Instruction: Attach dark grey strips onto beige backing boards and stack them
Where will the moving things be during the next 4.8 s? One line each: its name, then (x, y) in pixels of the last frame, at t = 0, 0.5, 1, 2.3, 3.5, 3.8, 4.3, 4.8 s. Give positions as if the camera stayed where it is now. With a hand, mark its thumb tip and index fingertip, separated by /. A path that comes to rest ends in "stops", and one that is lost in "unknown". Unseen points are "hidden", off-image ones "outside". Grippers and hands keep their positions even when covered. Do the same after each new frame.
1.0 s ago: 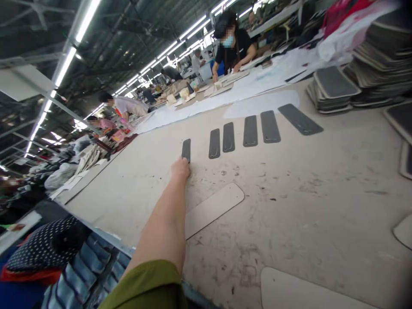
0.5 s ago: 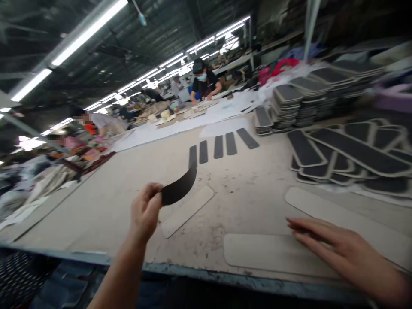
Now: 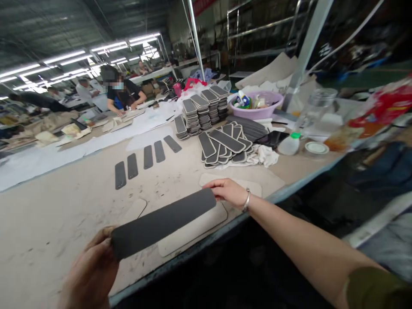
dark grey strip: (165, 223) (174, 218) (179, 225) (193, 225) (192, 226) (192, 226) (192, 227) (195, 221)
left hand: (112, 240)/(117, 232) (138, 236)/(141, 234) (142, 236)/(145, 237) (162, 235)/(159, 246) (165, 235)/(160, 246) (164, 236)/(159, 245) (159, 236)/(157, 237) (188, 238)/(192, 234)
right hand: (208, 193)/(204, 190) (210, 198)/(210, 197) (214, 204)/(217, 205) (221, 206)/(224, 211) (222, 207)/(224, 209) (223, 208)/(224, 209) (224, 208)/(227, 209) (212, 212)/(209, 204)

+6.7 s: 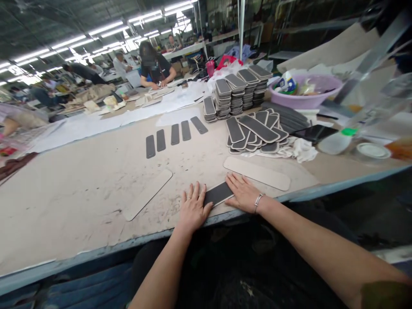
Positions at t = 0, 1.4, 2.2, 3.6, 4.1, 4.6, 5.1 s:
dark grey strip: (216, 196) (207, 195) (243, 128) stops
dark grey strip: (151, 147) (151, 147) (151, 147) (148, 147) (171, 160) (210, 182) (223, 194)
beige backing board: (216, 197) (214, 197) (243, 129) stops
beige backing board: (257, 173) (257, 173) (252, 169) (225, 194) stops
left hand: (211, 203)/(205, 185) (219, 200)/(213, 191) (240, 140)/(235, 139) (153, 155)/(151, 156) unknown
right hand: (225, 201)/(225, 178) (234, 199)/(225, 169) (266, 159)/(266, 156) (229, 188)/(218, 176) (230, 173)/(226, 170) (253, 173)/(251, 170) (257, 184)/(255, 182)

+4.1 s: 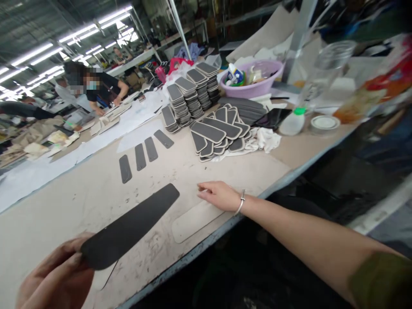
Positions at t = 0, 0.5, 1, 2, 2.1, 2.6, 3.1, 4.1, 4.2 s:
dark grey strip: (134, 193) (186, 212) (204, 215) (204, 217) (204, 217) (201, 218) (203, 216) (198, 218) (195, 218)
right hand: (199, 194)/(196, 189) (223, 185)/(221, 182) (234, 192)/(232, 190) (234, 192)/(230, 190) (234, 192)/(230, 190) (235, 193)/(229, 189) (234, 194)/(228, 189) (207, 229)/(202, 200) (213, 213)/(212, 186)

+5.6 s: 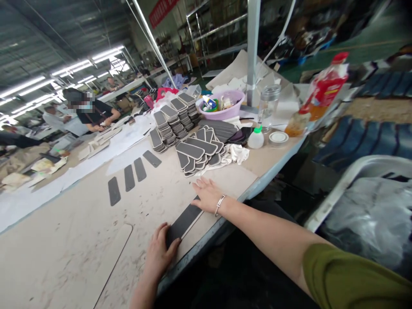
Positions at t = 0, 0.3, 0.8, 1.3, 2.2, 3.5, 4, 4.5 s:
dark grey strip: (183, 223) (178, 225) (177, 226) (188, 228) (186, 228) (177, 233) (181, 226) (179, 237)
beige backing board: (183, 224) (184, 224) (182, 225) (193, 226) (188, 227) (177, 234) (181, 227) (180, 237)
left hand: (177, 238)/(170, 227) (180, 239)/(171, 232) (182, 238)/(182, 237) (194, 240)/(195, 239) (188, 239)/(188, 234) (171, 232)/(166, 227) (181, 240)/(181, 236) (175, 236)/(166, 230)
right hand: (192, 202)/(194, 184) (197, 192)/(197, 183) (186, 191)/(190, 187) (189, 186)/(199, 194) (183, 209)/(193, 210) (193, 213)/(195, 210) (190, 217)/(192, 219) (187, 216)/(188, 217)

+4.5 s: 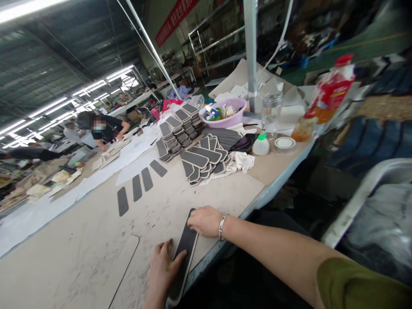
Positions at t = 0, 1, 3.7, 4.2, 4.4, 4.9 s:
dark grey strip: (186, 248) (184, 167) stops
dark grey strip: (122, 201) (122, 201) (164, 258) (172, 255) (173, 253) (177, 248)
beige backing board: (187, 249) (184, 167) stops
left hand: (181, 249)/(172, 242) (179, 176)/(174, 177) (118, 284)/(122, 281) (139, 280)/(138, 282) (143, 277)/(142, 281) (146, 274)/(143, 280)
right hand: (193, 228)/(193, 229) (196, 228)/(196, 230) (186, 212)/(185, 213) (192, 222)/(192, 216) (192, 224)/(194, 219) (192, 222)/(196, 221)

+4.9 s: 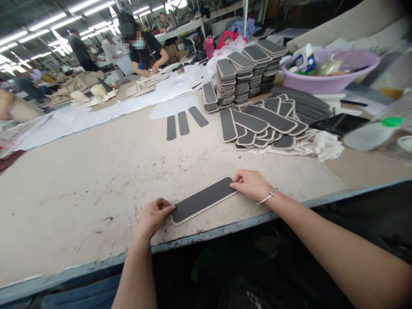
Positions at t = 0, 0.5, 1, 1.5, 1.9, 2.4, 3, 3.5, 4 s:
dark grey strip: (203, 199) (202, 200) (202, 200) (203, 200) (202, 199) (202, 201) (201, 201) (201, 201) (216, 196)
left hand: (174, 206)/(168, 209) (174, 208)/(169, 210) (176, 207)/(170, 209) (176, 207)/(170, 209) (176, 207)/(170, 209) (176, 208)/(170, 210) (177, 207)/(169, 210) (175, 199)/(168, 184) (204, 203)/(198, 184)
right hand: (232, 184)/(236, 185) (231, 185)/(236, 185) (232, 184)/(235, 184) (232, 184)/(235, 185) (231, 184)/(234, 185) (227, 181)/(226, 175) (221, 208)/(221, 182) (223, 206)/(223, 180) (217, 216)/(215, 185)

